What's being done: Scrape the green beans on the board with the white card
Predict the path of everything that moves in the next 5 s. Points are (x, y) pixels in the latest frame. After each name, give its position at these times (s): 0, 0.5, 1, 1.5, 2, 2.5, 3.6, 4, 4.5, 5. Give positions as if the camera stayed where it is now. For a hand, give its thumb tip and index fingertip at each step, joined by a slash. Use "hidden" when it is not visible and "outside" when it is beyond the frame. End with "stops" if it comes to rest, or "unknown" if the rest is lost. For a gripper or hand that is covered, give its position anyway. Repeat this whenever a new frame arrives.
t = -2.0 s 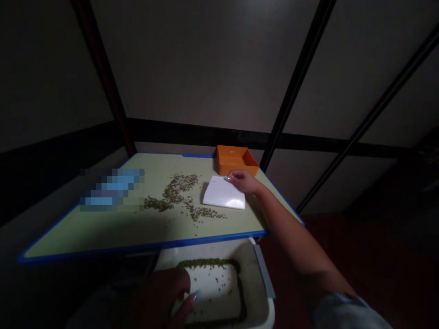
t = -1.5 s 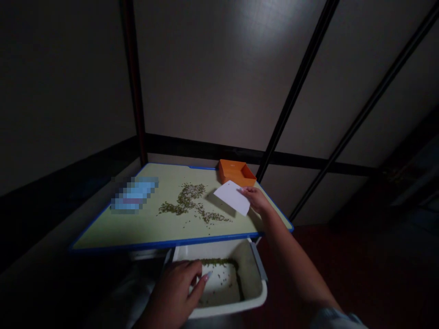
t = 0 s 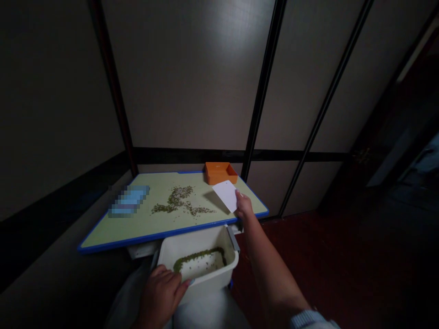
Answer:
white scraper card: (226, 195) (227, 194) (219, 193) (221, 192) (224, 192) (224, 192) (212, 193) (216, 197) (227, 200) hidden
white plastic tub: (198, 259) (200, 261) (203, 261) (205, 263) (208, 260) (207, 257) (206, 265) (208, 263) (211, 265) (213, 265)
left hand: (187, 275)/(180, 289) (191, 278)/(183, 296) (190, 284)/(193, 272) (194, 262)/(189, 243) (204, 265)/(213, 248) (194, 262)/(197, 257) (189, 257)/(192, 237) (192, 256)/(190, 236) (195, 260)/(194, 238) (198, 259)/(195, 238)
right hand: (234, 189)/(234, 194) (235, 190)/(234, 194) (228, 185)/(229, 189) (231, 186)/(230, 186) (234, 186)/(233, 187) (234, 186)/(233, 187) (219, 186)/(218, 186) (223, 188)/(221, 189) (233, 188)/(233, 192) unknown

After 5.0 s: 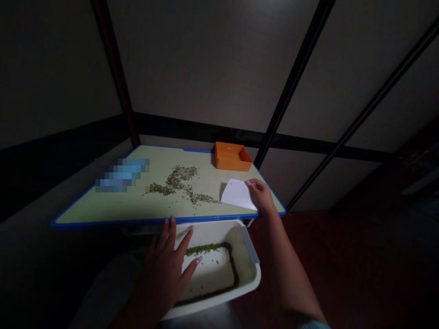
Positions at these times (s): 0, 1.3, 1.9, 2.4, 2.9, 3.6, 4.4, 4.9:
white plastic tub: (209, 266) (210, 267) (211, 266) (212, 265) (210, 266) (202, 267) (192, 270) (194, 273)
left hand: (191, 255)/(191, 230) (193, 253)/(192, 231) (194, 252)/(193, 228) (190, 255)/(190, 228) (175, 251)/(179, 230) (157, 256)/(170, 225) (142, 253)/(161, 236) (158, 247)/(164, 224)

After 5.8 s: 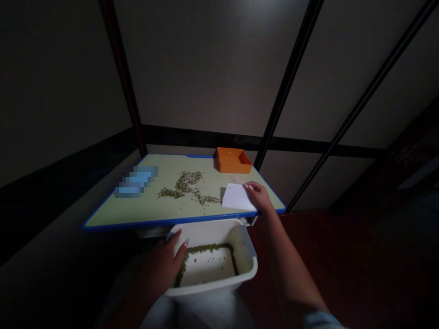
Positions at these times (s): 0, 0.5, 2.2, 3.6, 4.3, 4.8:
left hand: (181, 244)/(181, 233) (185, 242)/(182, 229) (231, 282)/(226, 276) (227, 284)/(223, 272) (228, 284)/(223, 272) (229, 274)/(226, 278)

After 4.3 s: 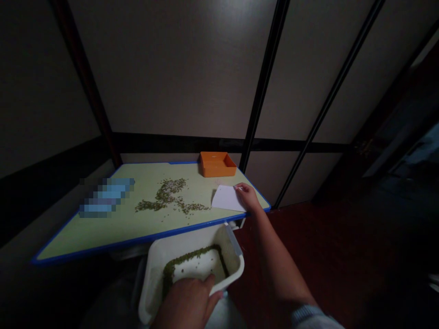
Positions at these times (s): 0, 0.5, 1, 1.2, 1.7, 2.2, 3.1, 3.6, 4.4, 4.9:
white scraper card: (227, 198) (225, 199) (228, 197) (229, 200) (221, 219) (220, 218) (227, 206) (221, 215) (217, 220) (219, 215)
left hand: (219, 298)/(213, 286) (218, 287)/(216, 292) (218, 289)/(215, 293) (219, 290)/(216, 292) stops
right hand: (234, 186)/(236, 189) (232, 187)/(233, 189) (236, 186)/(236, 188) (237, 188)/(239, 192) (238, 228)/(230, 226) (232, 229)/(228, 230) (241, 211)/(230, 206) (238, 222)/(227, 217) (234, 229)/(222, 224) (236, 226)/(225, 220)

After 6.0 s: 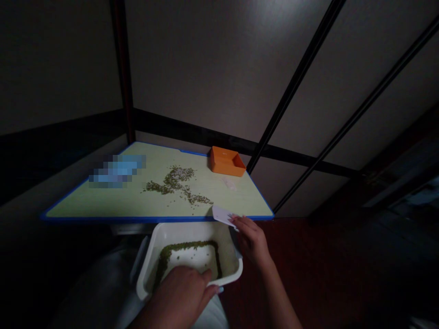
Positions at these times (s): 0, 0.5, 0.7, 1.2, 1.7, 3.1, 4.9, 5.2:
white scraper card: (223, 216) (227, 215) (225, 217) (236, 210) (233, 204) (222, 203) (226, 199) (227, 195)
white plastic tub: (189, 260) (189, 260) (189, 260) (190, 258) (191, 257) (191, 255) (172, 255) (172, 251)
left hand: (215, 286)/(209, 289) (215, 286)/(210, 288) (215, 285)/(209, 288) (215, 285)/(209, 287) (210, 284)/(207, 285) (210, 282)/(208, 289) (179, 278)/(181, 276) (176, 277)/(179, 276)
right hand: (239, 230)/(229, 221) (243, 228)/(233, 219) (240, 230)/(231, 222) (251, 215)/(244, 209) (247, 195)/(244, 196) (230, 189)/(228, 192) (236, 189)/(234, 190) (239, 186)/(235, 187)

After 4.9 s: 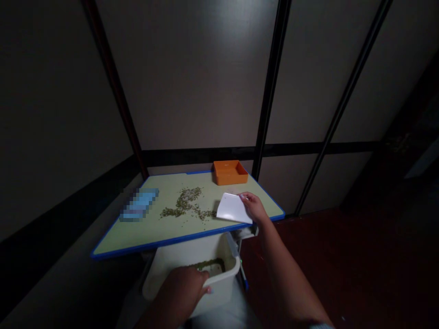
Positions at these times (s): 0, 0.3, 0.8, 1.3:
white scraper card: (233, 208) (234, 204) (235, 199) (233, 199)
left hand: (203, 290)/(205, 288) (200, 290)/(205, 289) (207, 291)/(208, 290) (213, 290)/(216, 289)
right hand: (239, 197)/(239, 198) (242, 194)/(240, 195) (246, 191)/(244, 192) (245, 191)/(246, 196)

